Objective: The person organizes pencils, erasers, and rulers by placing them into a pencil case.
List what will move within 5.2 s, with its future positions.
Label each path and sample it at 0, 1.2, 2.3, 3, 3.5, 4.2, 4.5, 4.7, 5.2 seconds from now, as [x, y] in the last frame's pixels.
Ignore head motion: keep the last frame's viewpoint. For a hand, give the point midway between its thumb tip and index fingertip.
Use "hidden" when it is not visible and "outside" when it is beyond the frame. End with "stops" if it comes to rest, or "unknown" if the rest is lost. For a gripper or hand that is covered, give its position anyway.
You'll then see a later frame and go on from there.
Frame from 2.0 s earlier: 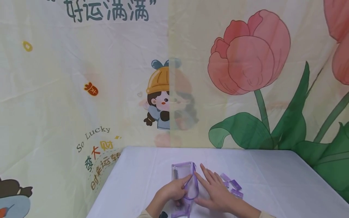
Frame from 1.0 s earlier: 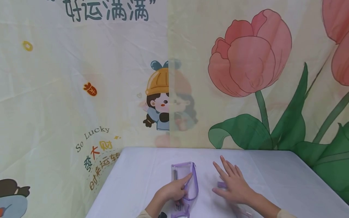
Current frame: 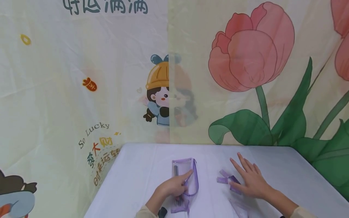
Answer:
dark purple eraser: [234, 180] [234, 180] [236, 175] [236, 166] [220, 165] [200, 172] [196, 178] [195, 179] [194, 183]
right hand: [229, 172] [233, 174] [236, 179] [236, 169] [220, 168] [199, 175] [195, 181] [194, 183] [191, 187]

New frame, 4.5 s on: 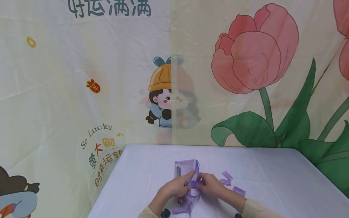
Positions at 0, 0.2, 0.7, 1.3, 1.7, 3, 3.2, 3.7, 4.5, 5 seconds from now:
dark purple eraser: [196, 183] [196, 185] [194, 189] [192, 193] hidden hidden hidden hidden hidden hidden
right hand: [196, 187] [195, 188] [191, 192] [191, 194] [193, 187] [218, 176] [226, 173] [236, 172] [239, 185] [239, 192]

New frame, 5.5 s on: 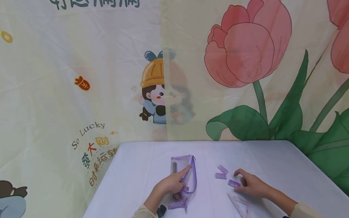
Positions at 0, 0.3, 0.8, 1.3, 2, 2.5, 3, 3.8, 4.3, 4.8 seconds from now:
purple eraser: [234, 184] [234, 184] [234, 180] [233, 178] [223, 169] [208, 169] [199, 172] [189, 178] [188, 180] [188, 182]
right hand: [233, 184] [234, 187] [234, 183] [234, 181] [223, 172] [209, 172] [199, 175] [189, 181] [187, 184] [186, 185]

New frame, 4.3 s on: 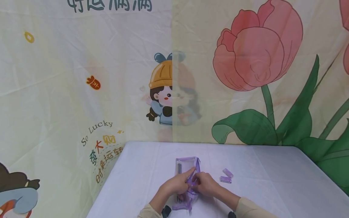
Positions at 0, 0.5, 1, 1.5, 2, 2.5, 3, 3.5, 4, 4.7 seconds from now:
right hand: [191, 187] [190, 189] [190, 188] [195, 181] [203, 182] [221, 175] [230, 173] [235, 171] [237, 169] [232, 169]

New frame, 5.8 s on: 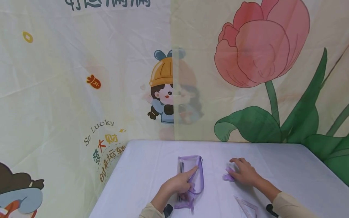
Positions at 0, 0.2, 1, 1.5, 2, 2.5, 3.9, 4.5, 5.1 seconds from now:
light purple eraser: [230, 171] [231, 170] [232, 169] [234, 168] [226, 166] [219, 168] [201, 172] [197, 176] [195, 178]
right hand: [229, 168] [231, 170] [234, 173] [235, 171] [227, 170] [220, 171] [202, 175] [197, 178] [194, 181]

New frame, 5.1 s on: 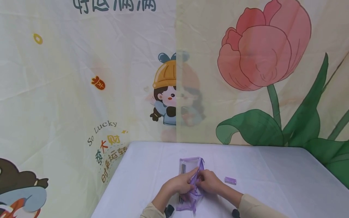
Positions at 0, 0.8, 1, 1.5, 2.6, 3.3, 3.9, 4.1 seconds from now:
right hand: [196, 183] [198, 181] [200, 182] [212, 179] [239, 170] [244, 170] [241, 174] [239, 173]

